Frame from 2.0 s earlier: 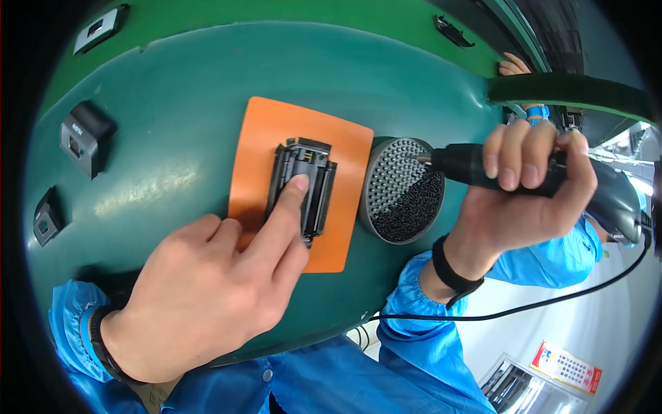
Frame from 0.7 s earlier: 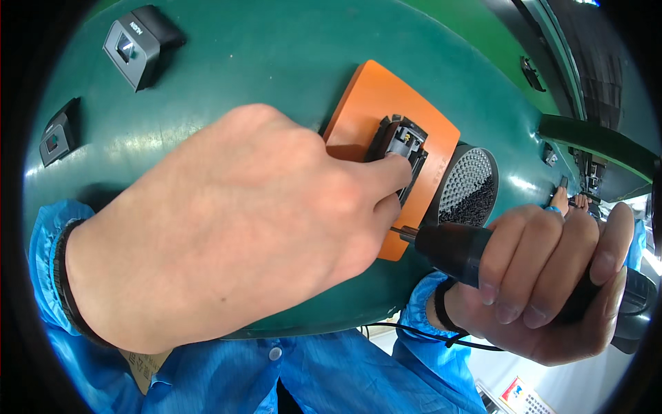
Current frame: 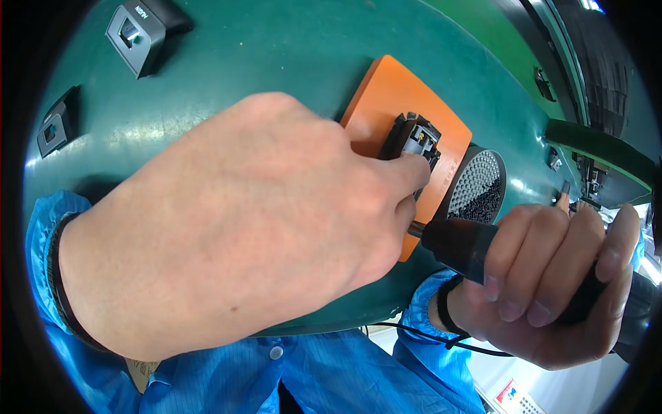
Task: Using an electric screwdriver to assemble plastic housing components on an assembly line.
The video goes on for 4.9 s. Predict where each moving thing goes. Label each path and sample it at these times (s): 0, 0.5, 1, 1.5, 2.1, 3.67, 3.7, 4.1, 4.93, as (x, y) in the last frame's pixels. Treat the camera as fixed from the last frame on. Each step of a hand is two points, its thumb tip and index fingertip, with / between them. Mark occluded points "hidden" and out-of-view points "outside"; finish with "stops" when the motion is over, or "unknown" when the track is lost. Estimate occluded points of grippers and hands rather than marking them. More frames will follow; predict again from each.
black electric screwdriver: (543, 277) (534, 307) (527, 325) (555, 292) (581, 236) (546, 281) (544, 279) (540, 267) (583, 294)
plastic housing with black interior: (416, 148) (416, 148) (416, 148) (416, 148) (416, 148) (416, 148) (416, 148) (416, 148) (441, 185)
left hand: (390, 224)/(396, 201) (393, 227)/(397, 204) (379, 219)/(373, 209) (340, 222)/(367, 195) (329, 260)/(345, 185) (345, 232)/(380, 185) (352, 232)/(388, 182) (342, 226)/(380, 171) (367, 214)/(358, 197)
right hand: (618, 257)/(605, 262) (592, 343)/(586, 307) (581, 363)/(583, 318) (617, 336)/(613, 309) (623, 242)/(611, 226) (623, 296)/(609, 285) (626, 294)/(613, 281) (617, 292)/(605, 273) (596, 274)/(582, 261)

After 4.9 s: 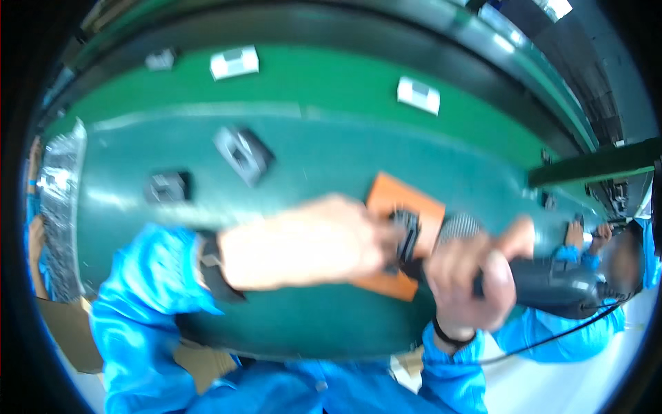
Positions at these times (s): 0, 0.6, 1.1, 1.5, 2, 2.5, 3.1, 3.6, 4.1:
black electric screwdriver: (512, 282) (578, 291) (577, 296) (581, 297) (572, 305) (573, 308) (574, 305) (575, 310) (568, 311)
round grey screw tray: (460, 230) (460, 230) (479, 255) (505, 243) (499, 240) (499, 244) (457, 254) stops
plastic housing with black interior: (403, 238) (370, 56) (440, 79) stops
left hand: (364, 261)/(359, 252) (357, 58)/(368, 50) (464, 280)/(526, 235) (494, 279)/(545, 209) (487, 276)/(535, 198) (486, 280)/(538, 204) (450, 265)/(522, 226) (446, 289)/(503, 224) (448, 282)/(502, 224)
right hand: (511, 262)/(507, 260) (600, 288)/(592, 286) (601, 303)/(596, 298) (603, 302)/(600, 296) (594, 325)/(593, 315) (596, 326)/(596, 314) (600, 323)/(595, 315) (600, 326)/(600, 313) (600, 322)/(591, 320)

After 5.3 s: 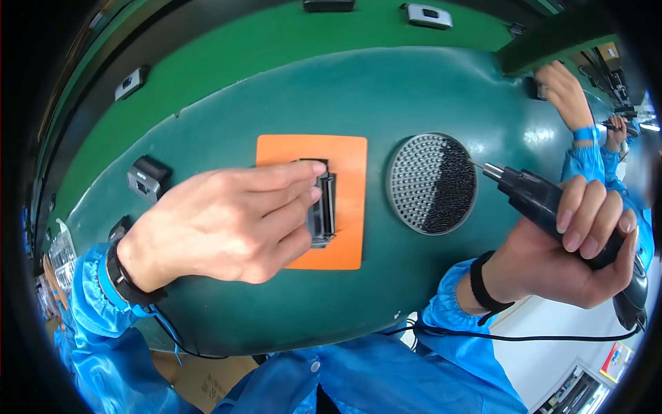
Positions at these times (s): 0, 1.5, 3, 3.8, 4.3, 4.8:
black electric screwdriver: (571, 223) (485, 160) (357, 147) (505, 137) (486, 136) (485, 128)
left hand: (274, 222)/(277, 215) (279, 279)/(290, 230) (291, 254)/(291, 244) (279, 268)/(289, 229) (278, 277)/(292, 228) (281, 264)/(289, 229)
right hand: (630, 245)/(617, 233) (542, 111)/(495, 106) (420, 51)/(333, 82) (600, 86)/(555, 91) (544, 89)/(490, 77) (515, 76)/(470, 64)

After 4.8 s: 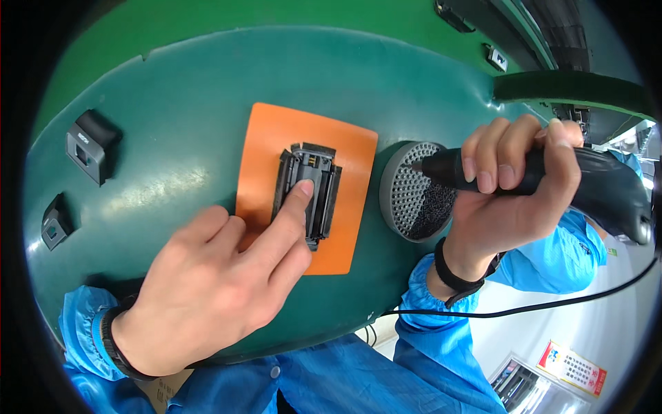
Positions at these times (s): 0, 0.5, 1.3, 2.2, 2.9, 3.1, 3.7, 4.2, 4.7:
black electric screwdriver: (533, 174) (486, 191) (448, 175) (545, 213) (547, 219) (544, 246) (467, 273) (425, 346) (543, 268)
left hand: (258, 267)/(274, 226) (271, 254)/(277, 238) (269, 252)/(276, 239) (279, 292)/(292, 219) (266, 279)/(297, 213) (269, 282)/(300, 222) (262, 275)/(299, 216) (283, 277)/(302, 235) (270, 278)/(299, 219)
right hand: (568, 143)/(548, 122) (620, 182)/(578, 173) (602, 150)/(523, 120) (598, 201)/(580, 189) (603, 204)/(592, 202) (609, 235)/(590, 231) (562, 267)/(534, 255) outside/(477, 358) (611, 310)/(602, 285)

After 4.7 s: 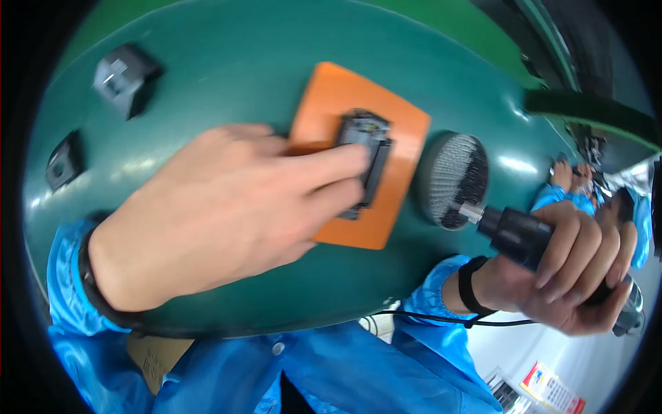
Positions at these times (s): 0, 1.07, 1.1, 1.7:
black electric screwdriver: (559, 256) (553, 207) (555, 217) (471, 252)
right hand: (620, 301)/(612, 276) (601, 199)/(584, 199) (606, 207)/(592, 207) (584, 277)/(561, 261)

